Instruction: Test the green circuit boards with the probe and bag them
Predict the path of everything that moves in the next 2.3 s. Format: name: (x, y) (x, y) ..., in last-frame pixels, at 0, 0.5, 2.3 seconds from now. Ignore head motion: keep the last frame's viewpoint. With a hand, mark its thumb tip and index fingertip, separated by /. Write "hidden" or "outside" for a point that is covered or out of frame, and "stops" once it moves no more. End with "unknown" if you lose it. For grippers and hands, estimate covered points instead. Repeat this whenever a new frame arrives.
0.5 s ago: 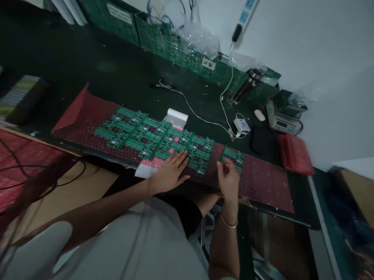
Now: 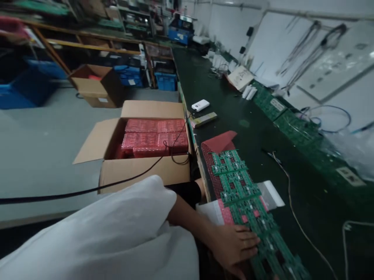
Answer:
green circuit board: (272, 250) (274, 274) outside
left hand: (244, 277)/(257, 250) (271, 236)/(277, 210) outside

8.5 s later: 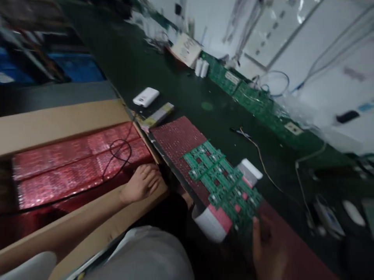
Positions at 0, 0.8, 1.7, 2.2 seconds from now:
green circuit board: (203, 160) (208, 160) (220, 173) (227, 180)
green circuit board: (243, 202) (251, 203) (248, 204) (246, 203)
left hand: (158, 176)/(161, 174) (205, 165)/(196, 147) unknown

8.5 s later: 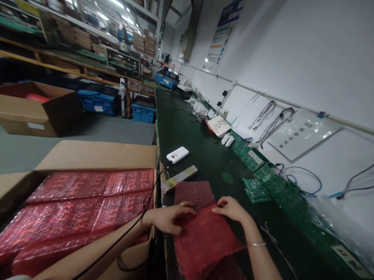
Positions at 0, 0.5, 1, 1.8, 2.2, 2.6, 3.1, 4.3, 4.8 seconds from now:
red bubble-wrapped bundle of circuit boards: (206, 240) (201, 239) (202, 230) (214, 255) (211, 254) (214, 256) (214, 253) (209, 237) (209, 237)
left hand: (179, 239)/(197, 217) (196, 213)/(196, 215) (187, 190)/(189, 188) (187, 198)/(185, 199) (186, 192)/(183, 193) (184, 196)/(183, 185) (198, 214)/(203, 211) (206, 210)/(204, 208) unknown
right hand: (213, 210)/(217, 207) (207, 278)/(205, 267) (184, 219)/(188, 207) unknown

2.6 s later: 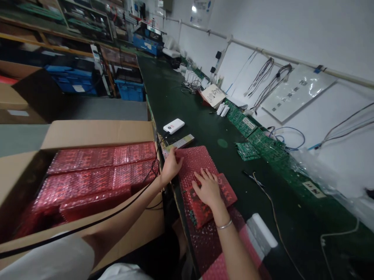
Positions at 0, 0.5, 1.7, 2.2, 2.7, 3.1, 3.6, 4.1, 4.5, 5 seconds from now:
red bubble-wrapped bundle of circuit boards: (210, 198) (211, 196) (206, 187) (206, 187) (206, 187) (209, 189) (210, 191) (216, 190) (228, 224) (258, 275)
left hand: (182, 158)/(180, 149) (195, 170)/(199, 167) (201, 166)/(200, 166) unknown
right hand: (194, 181)/(194, 173) (194, 181)/(194, 174) (224, 246)/(234, 227) outside outside (197, 201)/(210, 188) (201, 210)/(202, 202) (203, 210)/(210, 194) (213, 251)/(228, 241) outside

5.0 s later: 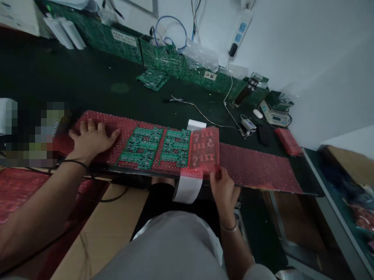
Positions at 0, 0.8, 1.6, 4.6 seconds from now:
red bubble-wrapped bundle of circuit boards: (204, 150) (209, 153) (207, 155) (266, 164)
left hand: (118, 129)/(102, 124) (196, 178)/(194, 162) (126, 151)/(122, 143) unknown

